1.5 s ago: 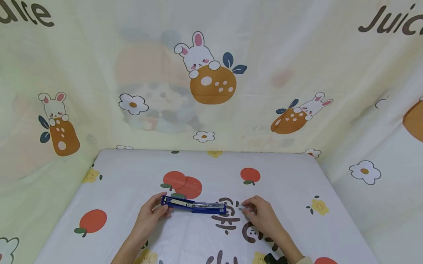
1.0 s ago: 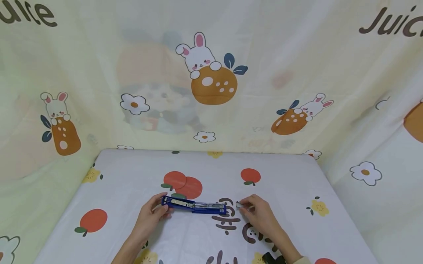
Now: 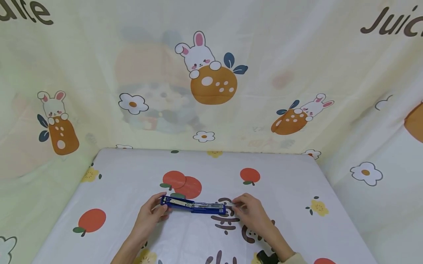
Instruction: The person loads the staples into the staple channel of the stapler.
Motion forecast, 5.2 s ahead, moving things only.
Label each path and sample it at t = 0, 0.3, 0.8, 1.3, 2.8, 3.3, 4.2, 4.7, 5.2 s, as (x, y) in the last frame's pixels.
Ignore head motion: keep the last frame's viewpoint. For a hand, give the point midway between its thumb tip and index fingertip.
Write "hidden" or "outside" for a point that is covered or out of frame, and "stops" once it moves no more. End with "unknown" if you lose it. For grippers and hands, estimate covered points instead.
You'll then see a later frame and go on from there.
silver strip of staples: (230, 204) (229, 204) (227, 204) (224, 204) (220, 204) stops
right hand: (239, 203) (238, 204) (236, 204) (232, 204) (227, 204) stops

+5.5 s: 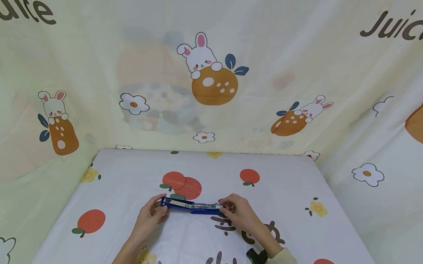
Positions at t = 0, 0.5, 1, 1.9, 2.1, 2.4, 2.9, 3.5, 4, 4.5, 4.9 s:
left hand: (174, 198) (174, 197) (174, 198) (175, 197) (176, 196) (178, 195) (182, 193) (186, 193) (190, 193) (193, 195) (196, 197)

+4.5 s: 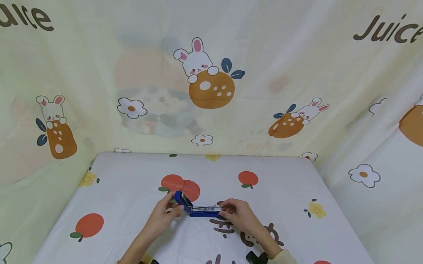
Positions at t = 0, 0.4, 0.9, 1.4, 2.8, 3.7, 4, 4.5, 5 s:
blue stapler: (197, 210) (197, 209) (199, 209) (200, 209) (203, 208) (205, 207) stops
left hand: (192, 198) (194, 199) (197, 200) (198, 199) (204, 199) (208, 200) (209, 201) stops

